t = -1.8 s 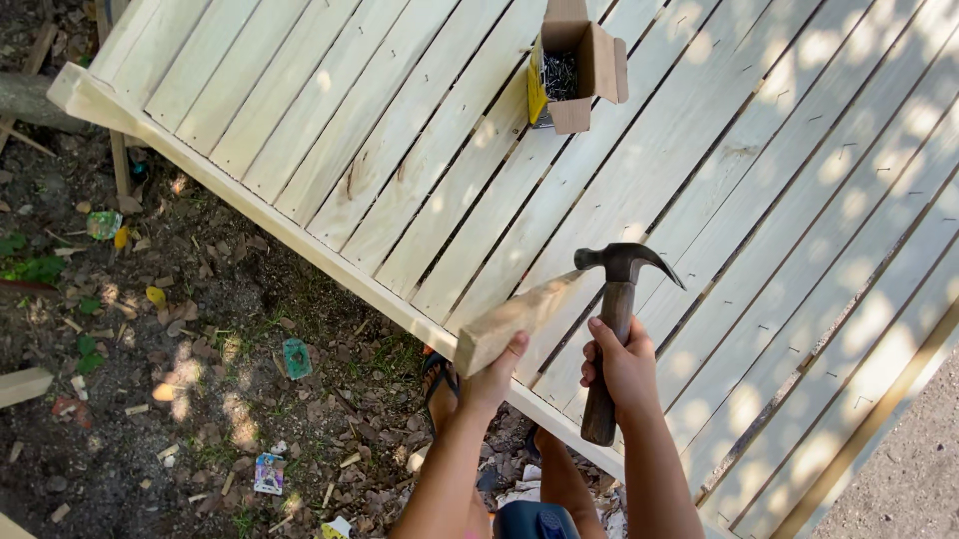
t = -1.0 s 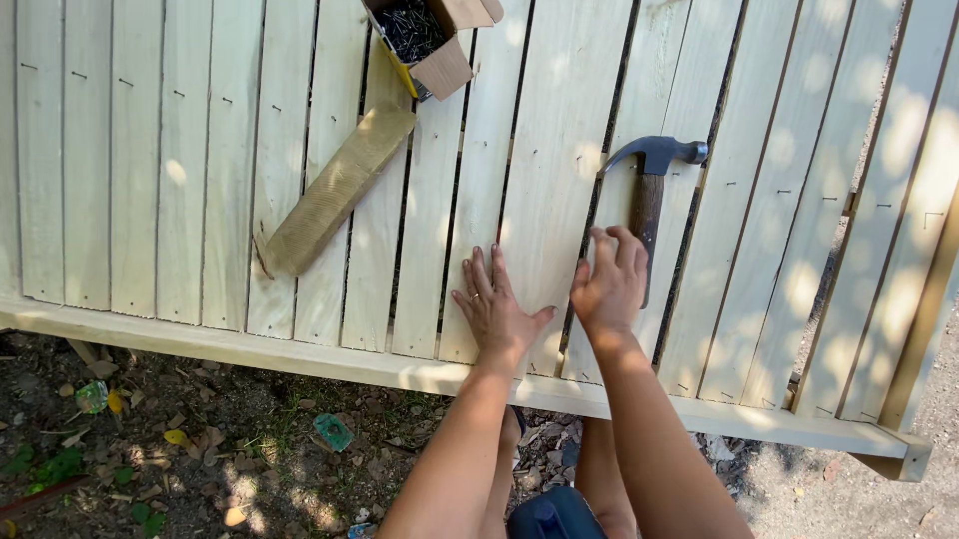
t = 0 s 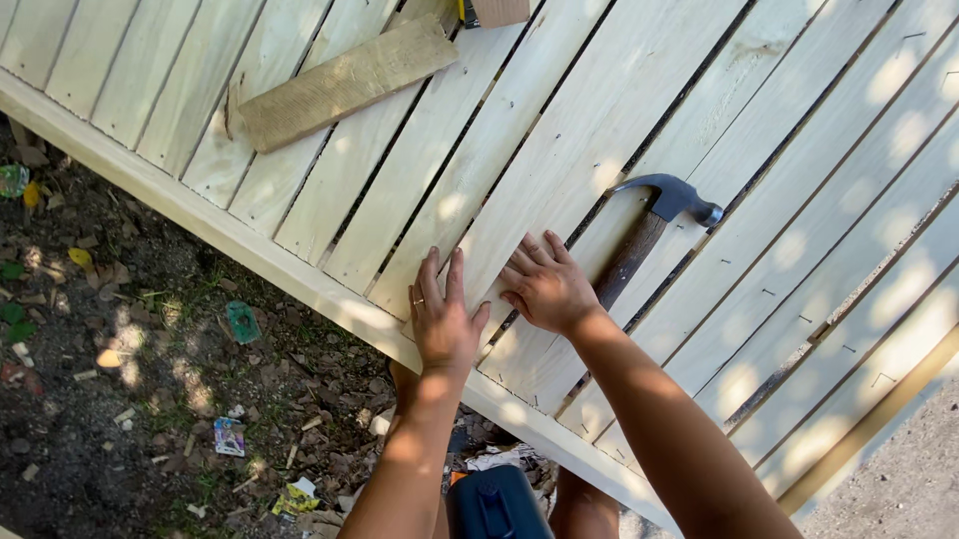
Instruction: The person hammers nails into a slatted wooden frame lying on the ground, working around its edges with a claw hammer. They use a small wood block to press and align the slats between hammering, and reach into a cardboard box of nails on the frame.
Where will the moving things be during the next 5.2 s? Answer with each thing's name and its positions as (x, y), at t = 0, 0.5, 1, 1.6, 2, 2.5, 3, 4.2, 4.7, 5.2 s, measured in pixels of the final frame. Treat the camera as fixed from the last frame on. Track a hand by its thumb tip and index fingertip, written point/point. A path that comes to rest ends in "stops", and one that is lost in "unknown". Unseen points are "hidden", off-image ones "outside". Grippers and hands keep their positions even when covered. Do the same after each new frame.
long pale wooden slat: (581, 142) (575, 98) (562, 102) (556, 83) (541, 79) (536, 78) (551, 52) (539, 59) (539, 54) (542, 45)
left hand: (490, 307)/(456, 247) (504, 329)/(487, 301) (502, 315)/(477, 289) (432, 297)/(422, 307) (428, 293)/(407, 303) (476, 270)/(453, 257) (480, 262)/(453, 247) (472, 259)/(461, 250) (477, 261)/(460, 246) (472, 249)/(462, 248)
right hand: (505, 298)/(495, 262) (513, 272)/(516, 240) (507, 260)/(505, 224) (483, 271)/(466, 224) (451, 259)/(445, 227) (471, 262)/(454, 234) (473, 253)/(451, 226) (463, 235)/(424, 246) (469, 234)/(432, 234) (473, 247)/(466, 218)

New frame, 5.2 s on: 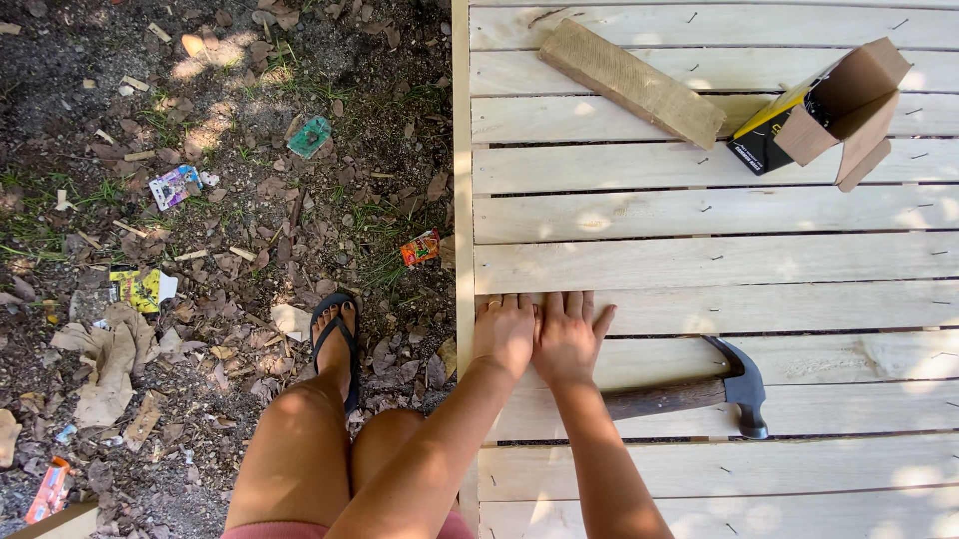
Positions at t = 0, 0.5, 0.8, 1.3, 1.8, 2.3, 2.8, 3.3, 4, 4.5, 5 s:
claw hammer with wooden handle: (686, 395) (686, 395) (686, 395) (686, 395) (686, 395) (686, 395) (686, 395) (686, 395) (686, 395) (679, 393) (828, 476)
small wood block: (631, 84) (631, 84) (631, 84) (631, 84) (631, 84) (631, 84) (631, 84) (659, 106) (576, 392) (595, 357) (608, 306)
long pale wooden slat: (715, 259) (719, 261) (715, 258) (710, 257) (714, 260) (712, 259) (792, 250) stops
left hand: (529, 312)/(521, 303) (559, 270)/(547, 231) (557, 256)/(552, 227) (554, 256)/(540, 246) (554, 256)/(539, 243) (552, 257)/(537, 244) (555, 250)/(538, 202) (553, 243)/(536, 198) (560, 391)/(602, 360) (585, 373)/(608, 340) (620, 318)/(624, 284)
right hand: (537, 311)/(555, 288) (533, 313)/(556, 282) (538, 315)/(549, 307) (538, 310)/(551, 294) (579, 341)/(580, 321) (526, 341)/(550, 296) (637, 151)/(674, 102) (627, 182)/(633, 192) (575, 309)/(561, 280) (630, 383)/(677, 393) (743, 470)/(763, 426)

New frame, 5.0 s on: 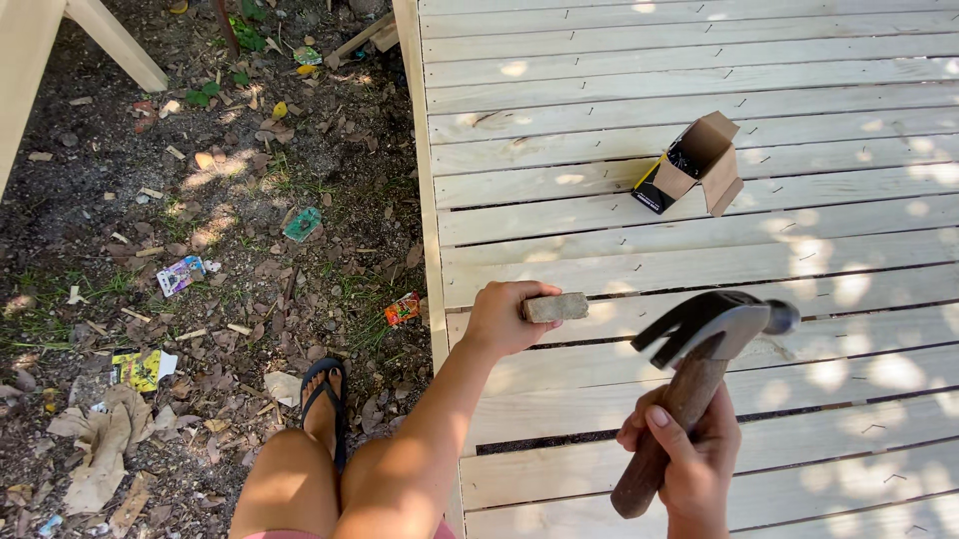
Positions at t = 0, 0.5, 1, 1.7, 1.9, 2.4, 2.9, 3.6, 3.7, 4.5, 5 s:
claw hammer with wooden handle: (694, 382) (601, 373) (622, 380) (687, 431) (677, 428) (632, 334) (579, 322) (576, 273) (575, 264) (587, 270) (582, 314)
small wood block: (548, 308) (540, 314) (554, 324) (592, 296) (589, 263) (520, 275) (495, 244) (507, 273) (510, 286) (501, 255) (526, 253)
left hand: (561, 320)/(560, 293) (544, 321)/(555, 296) (544, 328)/(556, 304) (627, 311)/(599, 288) (620, 270)/(583, 255) (537, 277)/(517, 269) (486, 219)/(478, 209) (518, 280)/(504, 274) (533, 292)/(515, 279) (509, 251)/(499, 247) (543, 254)/(519, 255)
right hand: (654, 405)/(667, 375) (599, 382)/(603, 400) (621, 379)/(604, 382) (686, 452)/(661, 431) (681, 443)/(655, 422) (630, 341)/(612, 338) (579, 304)/(569, 327) (570, 257)/(572, 288) (563, 244)/(573, 277) (570, 281)/(588, 291) (569, 312)/(590, 314)

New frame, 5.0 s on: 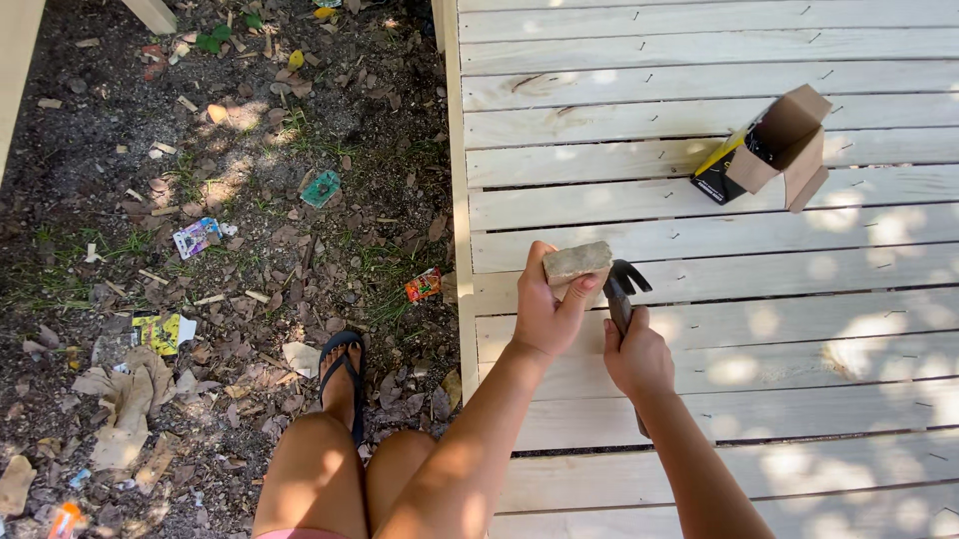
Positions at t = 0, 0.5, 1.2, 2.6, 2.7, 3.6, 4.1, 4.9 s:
claw hammer with wooden handle: (626, 329) (633, 364) (577, 433) (517, 318) (512, 315) (542, 370) (606, 444) (614, 430)
small wood block: (575, 271) (562, 267) (561, 266) (583, 227) (586, 225) (584, 228) (533, 286) (495, 273)
left hand: (595, 273)/(564, 268) (580, 267)/(554, 262) (578, 265)/(554, 251) (595, 229)/(562, 228) (598, 228)/(565, 231) (599, 236)/(560, 227) (534, 299)/(523, 284) (471, 271)/(466, 249)
right hand: (609, 321)/(631, 323) (613, 355)/(617, 368) (557, 430)/(572, 443) (510, 349)/(503, 347) (501, 355)/(498, 351) (521, 359)/(531, 372) (591, 437)/(596, 456) (595, 415)/(608, 437)

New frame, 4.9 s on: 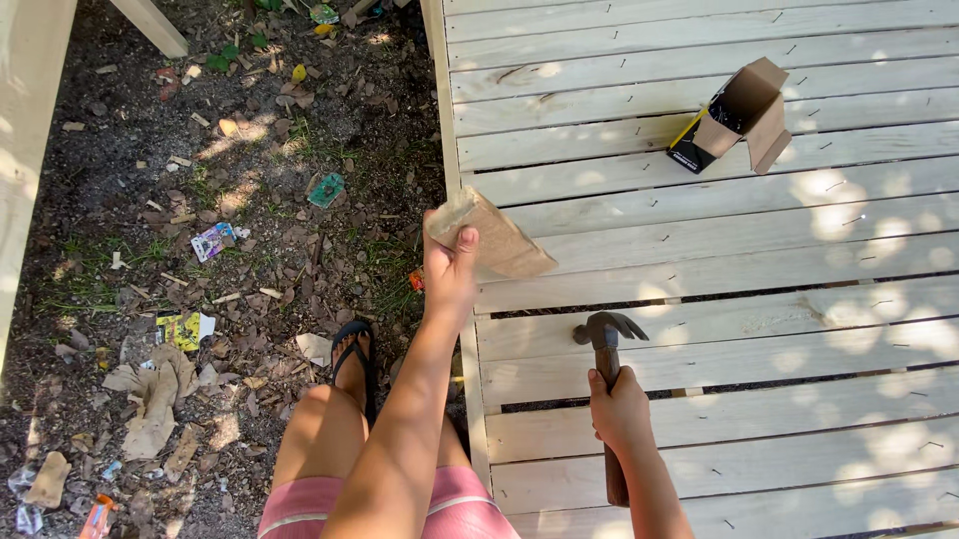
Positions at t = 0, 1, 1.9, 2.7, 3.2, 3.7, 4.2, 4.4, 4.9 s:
claw hammer with wooden handle: (610, 383) (668, 362) (688, 357) (688, 357) (688, 357) (688, 357) (684, 348) (635, 297) (611, 255)
small wood block: (490, 237) (578, 401) stops
long pale wooden slat: (712, 237) (712, 237) (749, 230) (708, 232) (687, 237) (680, 242) stops
left hand: (467, 229)/(463, 214) (534, 324)/(535, 294) (538, 319)/(528, 285) (539, 320)/(526, 288) (530, 305)/(521, 276) (524, 295)/(518, 257) (530, 295)/(526, 260) stops
right hand: (591, 368)/(605, 390) (654, 371)/(681, 359) (535, 304)/(543, 248) (522, 281)/(532, 227) (524, 278)/(538, 224) (540, 273)/(551, 234) (661, 347)/(681, 367) (618, 301)/(638, 307) (589, 250)/(628, 244)

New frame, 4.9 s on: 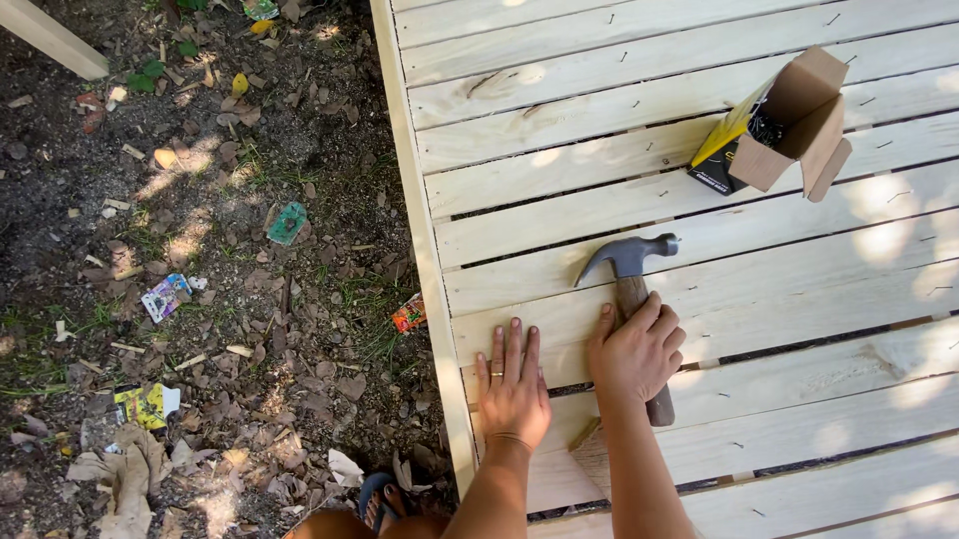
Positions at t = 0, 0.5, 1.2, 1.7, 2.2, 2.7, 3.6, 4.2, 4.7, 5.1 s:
claw hammer with wooden handle: (637, 311) (629, 310) (608, 318) (603, 319) (591, 504) (411, 459) (399, 525) (415, 523) (441, 500) (458, 494)
small wood block: (593, 457) (593, 457) outside (538, 479) (469, 294) (483, 318) (490, 356) (495, 374) (505, 422) (502, 379)
left hand: (537, 374)/(532, 328) (559, 407)/(547, 345) (561, 486)/(588, 437) (532, 431)/(548, 427) (457, 262)/(495, 196) (459, 323)/(539, 292) (490, 391)/(535, 353) (503, 411)/(541, 380) (514, 475)/(561, 446) (534, 407)/(561, 363)
right hand: (609, 307)/(657, 295) (607, 309)/(644, 297) (590, 320)/(624, 312) (586, 329)/(609, 333) (593, 459)/(597, 482) (408, 428)/(406, 444) (397, 500)/(392, 521) (403, 501)/(416, 534) (409, 482)/(430, 514) (425, 482)/(447, 506)

